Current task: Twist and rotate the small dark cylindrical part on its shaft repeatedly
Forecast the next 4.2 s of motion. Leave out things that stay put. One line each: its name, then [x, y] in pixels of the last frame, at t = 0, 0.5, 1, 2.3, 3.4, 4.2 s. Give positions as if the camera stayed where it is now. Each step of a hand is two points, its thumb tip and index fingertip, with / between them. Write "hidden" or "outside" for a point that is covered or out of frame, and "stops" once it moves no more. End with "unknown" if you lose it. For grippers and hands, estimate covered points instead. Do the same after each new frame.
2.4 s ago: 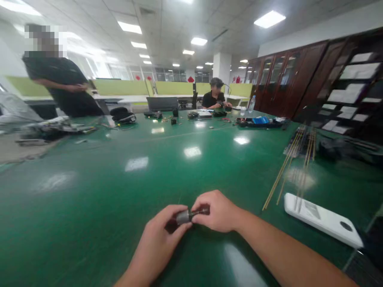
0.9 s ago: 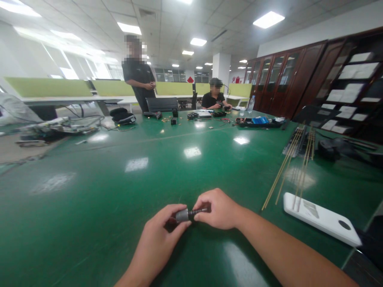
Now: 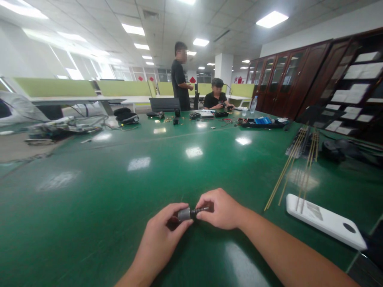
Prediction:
right hand: [198, 217]/[197, 214] [199, 217]/[198, 214] [199, 217]/[199, 215] [200, 214]/[201, 211] [202, 212]/[202, 210] [203, 209]/[203, 208]

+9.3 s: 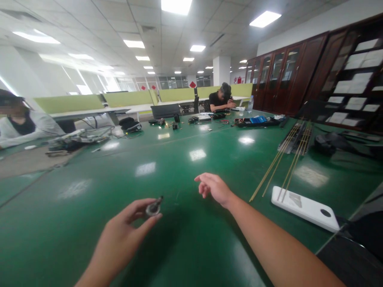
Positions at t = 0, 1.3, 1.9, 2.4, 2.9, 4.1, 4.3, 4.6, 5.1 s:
small gray and black cylindrical part with shaft: [154, 209] [178, 210] [180, 211] [180, 212] [181, 212] [178, 210] stops
left hand: [166, 213]/[162, 202] [180, 214]/[180, 207] [182, 215]/[183, 208] [182, 216]/[182, 207] [182, 217]/[183, 208] [180, 214]/[180, 205] stops
right hand: [200, 179]/[195, 182] [189, 213]/[185, 209] [189, 214]/[187, 212] [189, 213]/[187, 212] [191, 214]/[190, 213] [188, 210]/[185, 210] stops

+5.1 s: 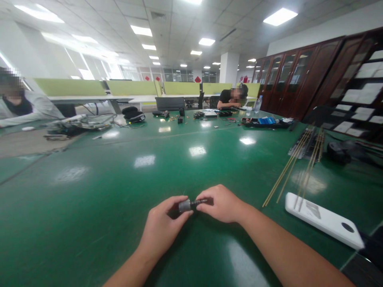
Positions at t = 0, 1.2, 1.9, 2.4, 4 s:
right hand: [199, 208]/[196, 206] [200, 206]/[197, 205] [199, 205]/[197, 205] [200, 205]/[198, 205] [205, 203]/[203, 202]

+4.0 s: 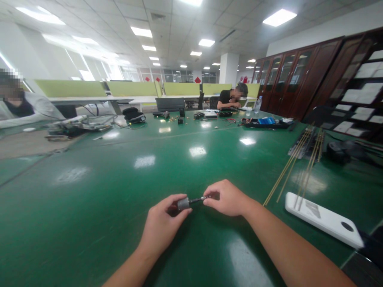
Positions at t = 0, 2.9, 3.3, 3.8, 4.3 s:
small gray and black cylindrical part with shaft: [185, 203] hidden hidden hidden [164, 227]

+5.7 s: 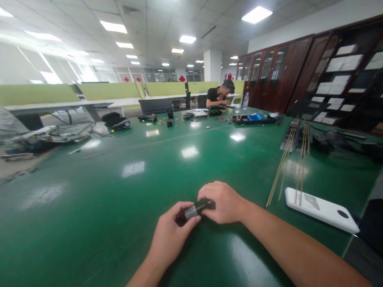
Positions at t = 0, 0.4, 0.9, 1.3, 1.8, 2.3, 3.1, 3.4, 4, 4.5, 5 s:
right hand: [205, 213]/[199, 206] [202, 213]/[198, 207] [202, 213]/[198, 210] [202, 215]/[198, 212] [203, 214]/[200, 213] [205, 215]/[202, 214] [204, 215]/[202, 213] [205, 214]/[203, 213] [206, 213]/[204, 211] [208, 212]/[206, 210] [209, 210]/[207, 209]

